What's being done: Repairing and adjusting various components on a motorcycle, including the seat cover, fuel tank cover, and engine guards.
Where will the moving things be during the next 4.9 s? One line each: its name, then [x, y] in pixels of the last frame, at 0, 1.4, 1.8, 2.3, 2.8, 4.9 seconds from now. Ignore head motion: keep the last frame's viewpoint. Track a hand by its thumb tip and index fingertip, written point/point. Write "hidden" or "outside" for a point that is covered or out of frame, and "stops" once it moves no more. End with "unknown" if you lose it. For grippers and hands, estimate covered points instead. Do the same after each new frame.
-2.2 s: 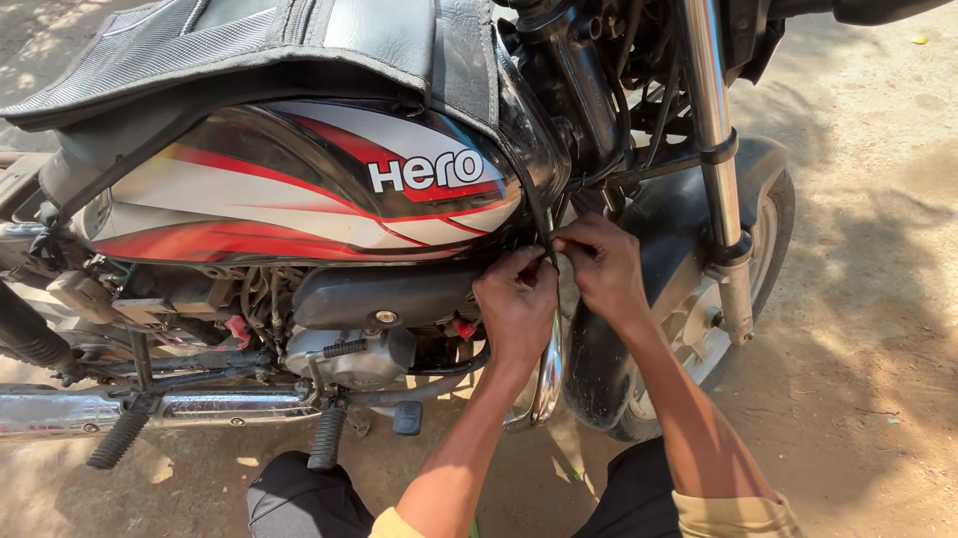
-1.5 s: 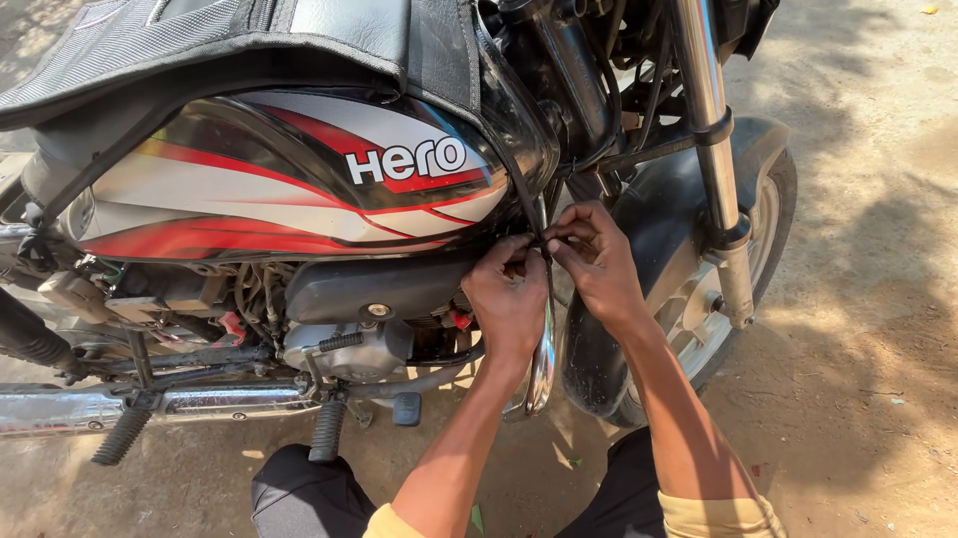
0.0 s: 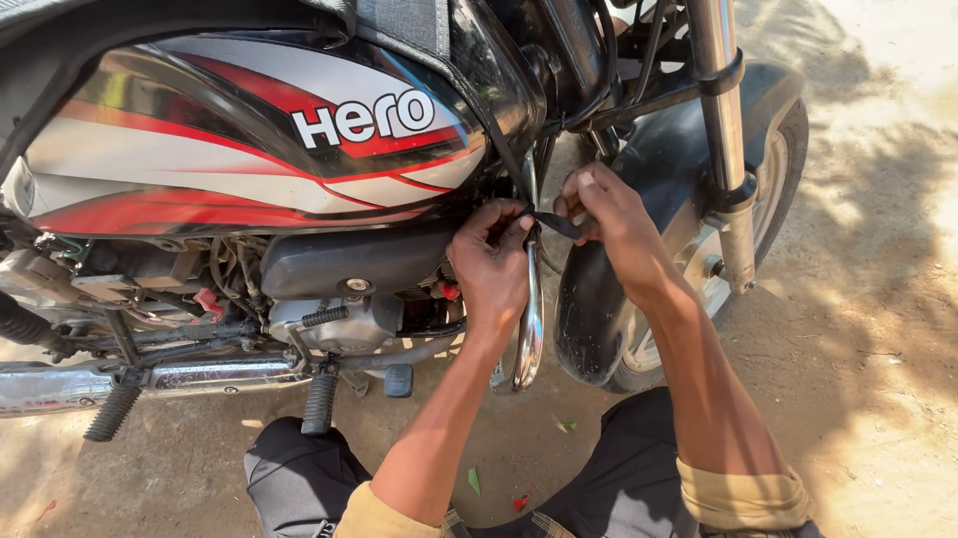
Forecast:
black tank cover strap: [530, 206] [525, 207] [504, 203] [536, 165] hidden hidden
left hand: [526, 215]/[527, 212] [543, 225]/[537, 227] [529, 219]/[519, 224] [539, 205]/[523, 172] [544, 485]/[513, 426] unknown
right hand: [580, 178]/[566, 200] [629, 217]/[610, 255] [610, 219]/[590, 259] [602, 266]/[608, 272] unknown

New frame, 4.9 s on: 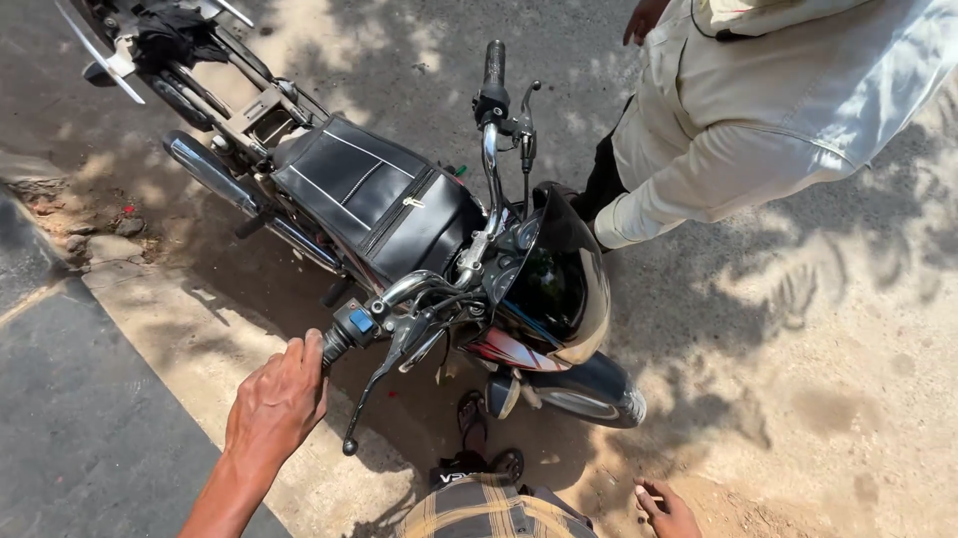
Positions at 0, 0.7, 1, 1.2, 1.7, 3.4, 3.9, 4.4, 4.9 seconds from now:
motorcycle handlebar: [469, 266] [458, 263] [427, 242] [423, 241] [413, 241] [388, 238] stops
left hand: [316, 372]/[311, 332] [304, 360]/[286, 344] [256, 334]/[237, 315] unknown
right hand: [638, 485]/[638, 479] [693, 400]/[686, 387] [763, 414]/[753, 408] [804, 445]/[803, 441] [792, 365]/[781, 356] [433, 214]/[415, 202] [457, 236]/[449, 231] [469, 248]/[472, 251] [478, 242]/[473, 236]

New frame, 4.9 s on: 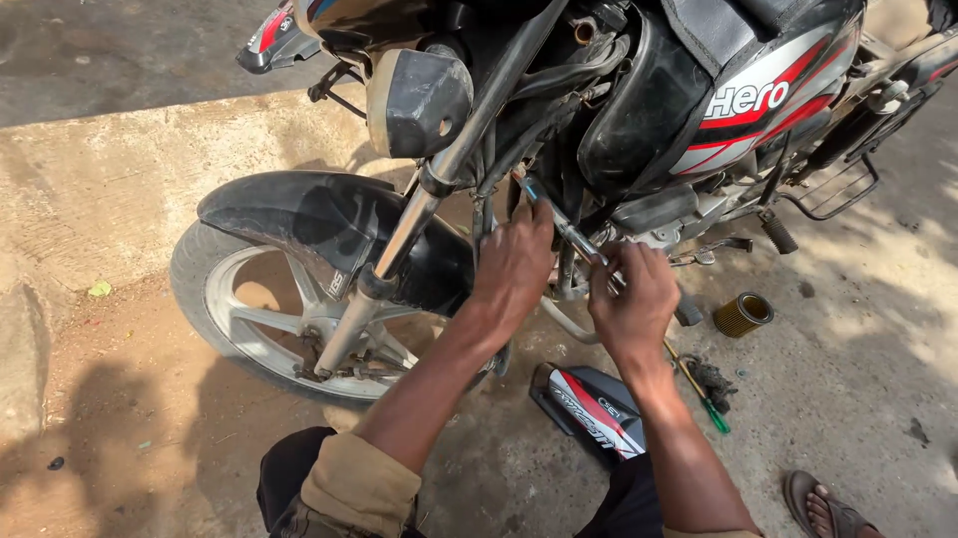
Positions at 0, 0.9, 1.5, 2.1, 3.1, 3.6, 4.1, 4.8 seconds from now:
black tank cover strap: [606, 239] [563, 167] [532, 198] [542, 254] [493, 304] [475, 323] [488, 313] [551, 250]
left hand: [531, 236]/[535, 206] [494, 204]/[509, 203] [500, 206]/[508, 202] [518, 262]/[522, 256] [471, 318]/[475, 315] [454, 338]/[455, 335] [480, 334]/[478, 328] [540, 265]/[531, 253]
right hand: [596, 255]/[606, 244] [500, 213]/[498, 203] [551, 226]/[548, 228] [556, 256]/[559, 247] [476, 329]/[490, 318] unknown

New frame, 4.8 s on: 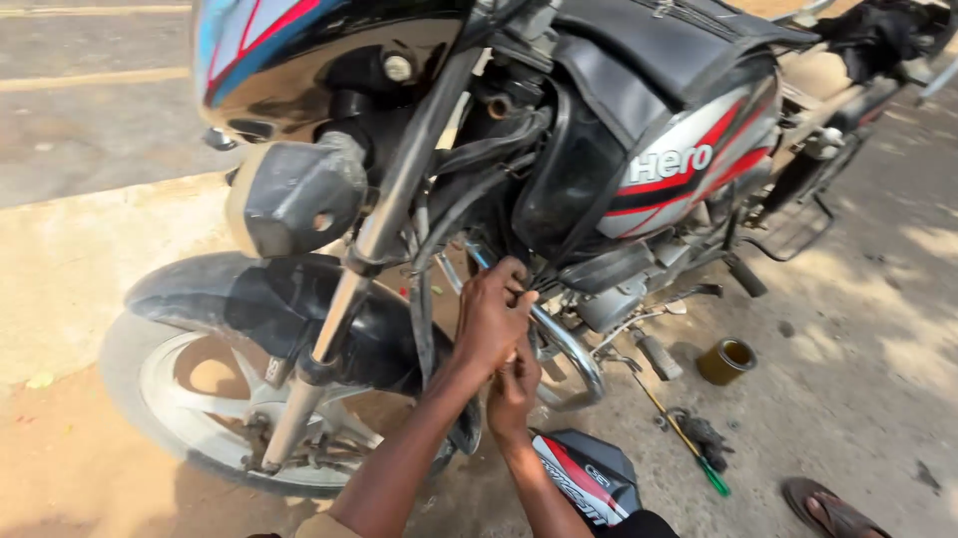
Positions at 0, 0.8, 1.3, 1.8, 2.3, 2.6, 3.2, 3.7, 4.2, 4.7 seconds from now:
black tank cover strap: [551, 266] [479, 308] [486, 326] [503, 320] [485, 324] [477, 329] [473, 328] [484, 331] [499, 324] [503, 325]
left hand: [534, 289]/[523, 276] [446, 347]/[448, 346] [457, 367]/[452, 350] [450, 351]/[465, 343] [454, 345]/[453, 341] [451, 346]/[454, 345] [451, 351]/[448, 343] [463, 359]/[468, 352] [471, 359]/[477, 348] [489, 346]/[490, 336]
right hand: [510, 353]/[493, 330] [456, 409]/[437, 419] [448, 421]/[439, 403] [472, 366]/[462, 377] [537, 334]/[535, 331] [488, 339]/[493, 329] [478, 369]/[468, 346] [474, 361]/[485, 353] [490, 349]/[497, 354] [475, 405]/[485, 395]

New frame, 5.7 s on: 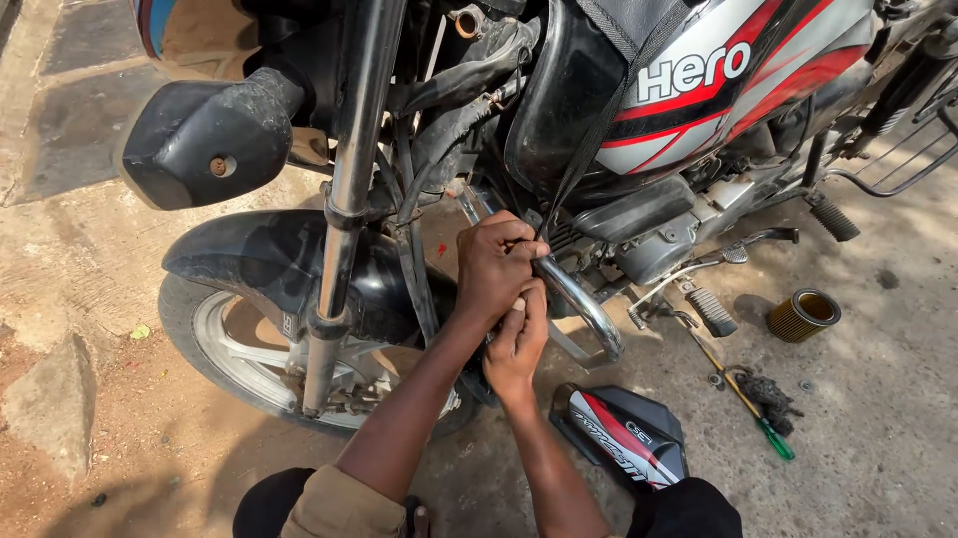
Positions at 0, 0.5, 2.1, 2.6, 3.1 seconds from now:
left hand: [541, 241]/[532, 246] [521, 231]/[517, 229] [500, 232]/[499, 225] [379, 458]/[365, 408] unknown
right hand: [520, 296]/[506, 297] [512, 291]/[496, 297] [404, 322]/[410, 313] unknown

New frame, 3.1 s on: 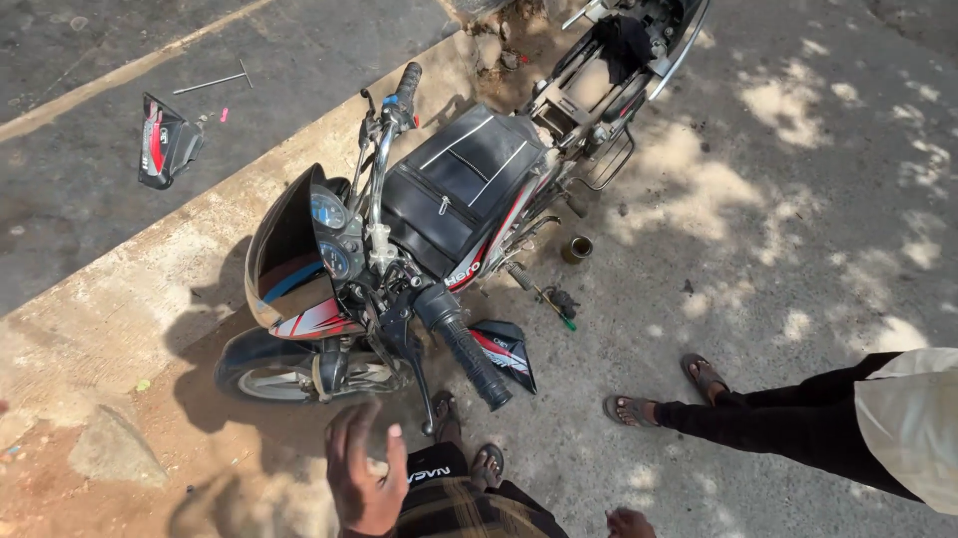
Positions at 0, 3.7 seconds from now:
left hand: [391, 427]/[374, 402] [291, 149]/[287, 142]
right hand: [603, 507]/[608, 523] [388, 149]/[384, 158]

